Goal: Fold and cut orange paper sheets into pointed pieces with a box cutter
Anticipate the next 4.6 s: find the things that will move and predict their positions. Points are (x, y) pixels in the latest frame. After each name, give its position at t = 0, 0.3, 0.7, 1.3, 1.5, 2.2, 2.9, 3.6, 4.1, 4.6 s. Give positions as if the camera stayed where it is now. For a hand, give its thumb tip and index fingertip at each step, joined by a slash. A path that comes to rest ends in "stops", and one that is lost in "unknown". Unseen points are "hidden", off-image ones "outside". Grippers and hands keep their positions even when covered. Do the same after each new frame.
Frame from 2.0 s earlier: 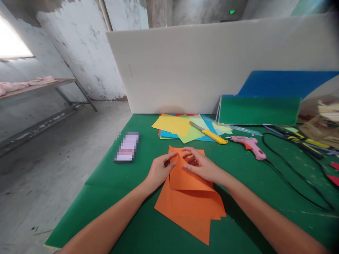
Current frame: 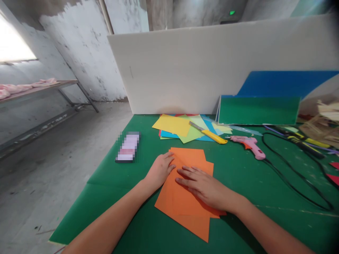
left hand: (173, 164)/(176, 160) (173, 164)/(174, 161) (174, 166)/(175, 156) (177, 189)/(176, 157) (178, 189)/(175, 158) (175, 195)/(174, 156) (175, 195)/(174, 157) (179, 190)/(174, 156) stops
right hand: (188, 186)/(175, 181) (188, 186)/(175, 181) (188, 186)/(175, 180) (187, 187)/(175, 181) (187, 186)/(175, 181) (187, 186)/(175, 181) (187, 187)/(175, 181) (187, 186)/(175, 181) (181, 170)/(175, 167) (184, 163)/(174, 157)

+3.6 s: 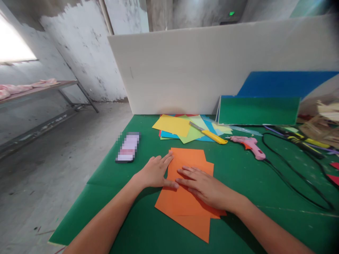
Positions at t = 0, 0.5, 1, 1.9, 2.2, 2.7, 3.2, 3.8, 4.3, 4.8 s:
folded orange paper sheet: (186, 176) (186, 175) (187, 174) (188, 173) (189, 175) (185, 169) (183, 162) (183, 162) (183, 163) (177, 162)
left hand: (179, 191)/(174, 156) (180, 191)/(175, 156) (180, 192)/(176, 155) (182, 159)/(185, 158) (189, 166)/(186, 167) (184, 159)/(183, 161) (172, 151)/(173, 155) (187, 161)/(185, 166) (186, 161)/(185, 168) (182, 149)/(185, 152)
right hand: (187, 187)/(175, 181) (181, 170)/(175, 167) (184, 163)/(174, 157) (206, 172)/(195, 175) (206, 172)/(195, 175) (204, 172)/(192, 174) (209, 173)/(198, 180) (207, 170)/(196, 174) (206, 170)/(199, 178) (210, 157)/(201, 148)

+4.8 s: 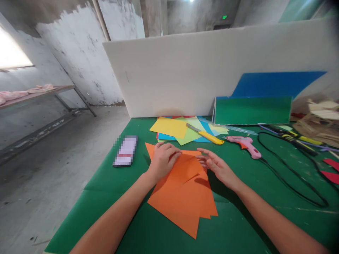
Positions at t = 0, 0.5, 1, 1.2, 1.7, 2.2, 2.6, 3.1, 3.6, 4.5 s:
folded orange paper sheet: (174, 165) (181, 166) (183, 174) (179, 176) (176, 172) (176, 168) stops
left hand: (178, 152)/(181, 155) (175, 151)/(179, 154) (167, 165)/(171, 171) (165, 165)/(168, 172) (167, 167)/(172, 171) (168, 168)/(172, 168) (165, 151)/(169, 162) (168, 169)/(177, 170) (169, 167)/(177, 171) (170, 168)/(181, 170)
right hand: (206, 158)/(198, 150) (194, 173)/(190, 158) (208, 173)/(189, 171) (201, 176)/(188, 179) (194, 177)/(191, 181) (190, 168)/(196, 173) (190, 168)/(198, 173) (191, 169)/(192, 164) (192, 168)/(188, 170) (201, 173)/(184, 173)

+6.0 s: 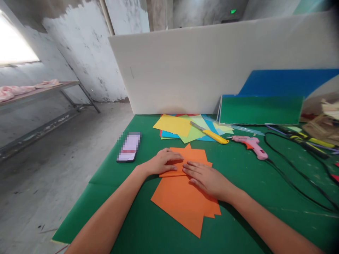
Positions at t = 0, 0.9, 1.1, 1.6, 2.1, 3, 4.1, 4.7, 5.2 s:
left hand: (178, 169)/(184, 161) (177, 166)/(183, 168) (177, 166)/(183, 168) (179, 171)/(184, 168) (179, 171)/(185, 167) (178, 169)/(184, 167) (177, 167)/(180, 169) (177, 167)/(182, 168) (180, 177)/(184, 167)
right hand: (190, 180)/(182, 170) (190, 182)/(182, 175) (191, 182)/(183, 175) (198, 177)/(188, 169) (199, 178)/(189, 172) (197, 181)/(188, 175) (171, 185)/(164, 178) (174, 183)/(168, 179) (207, 168)/(213, 178)

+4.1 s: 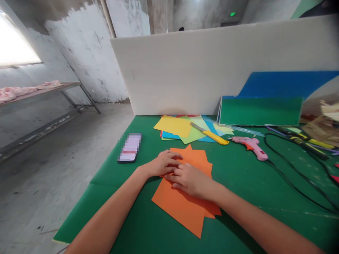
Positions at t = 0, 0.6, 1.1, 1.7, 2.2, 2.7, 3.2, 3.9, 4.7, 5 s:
yellow box cutter: (212, 135) (212, 135) (212, 135) (211, 136) (209, 155) (207, 165) (207, 167) (210, 168) (206, 169) (204, 170)
left hand: (177, 167)/(181, 169) (177, 167)/(183, 168) (180, 177)/(185, 168) (180, 178)/(185, 160) (180, 178)/(184, 166) (179, 171)/(179, 167) (174, 162)/(180, 164) (173, 162)/(181, 164) (176, 171)/(181, 165) (175, 167)/(182, 165)
right hand: (172, 185)/(165, 179) (175, 183)/(169, 179) (208, 168)/(213, 179) (214, 140)/(212, 134) (227, 158)/(219, 156) (210, 167)/(203, 161) (213, 167)/(199, 165) (215, 170)/(202, 168) (212, 170)/(199, 169) (209, 170)/(195, 169)

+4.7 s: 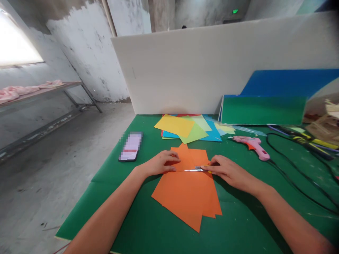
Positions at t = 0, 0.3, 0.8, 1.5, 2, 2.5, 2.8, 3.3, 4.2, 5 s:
yellow box cutter: (207, 169) (205, 169) (204, 169) (201, 169) (200, 171) (197, 170) (194, 171) (188, 172) (182, 179) (212, 152)
left hand: (177, 170)/(182, 164) (176, 166)/(182, 165) (174, 171)/(182, 165) (174, 173)/(184, 165) (175, 166)/(183, 166) (166, 163)/(184, 165) (167, 163)/(184, 166) (167, 164)/(183, 166) (168, 163)/(183, 167) (180, 173)/(176, 152)
right hand: (213, 170)/(200, 168) (210, 169)/(196, 168) (207, 169)/(195, 169) (204, 169)/(194, 168) (206, 171)/(194, 170) (201, 171)/(190, 170) (196, 172)/(188, 172) (191, 173)/(183, 171) (189, 180)/(179, 178) (216, 155)/(211, 148)

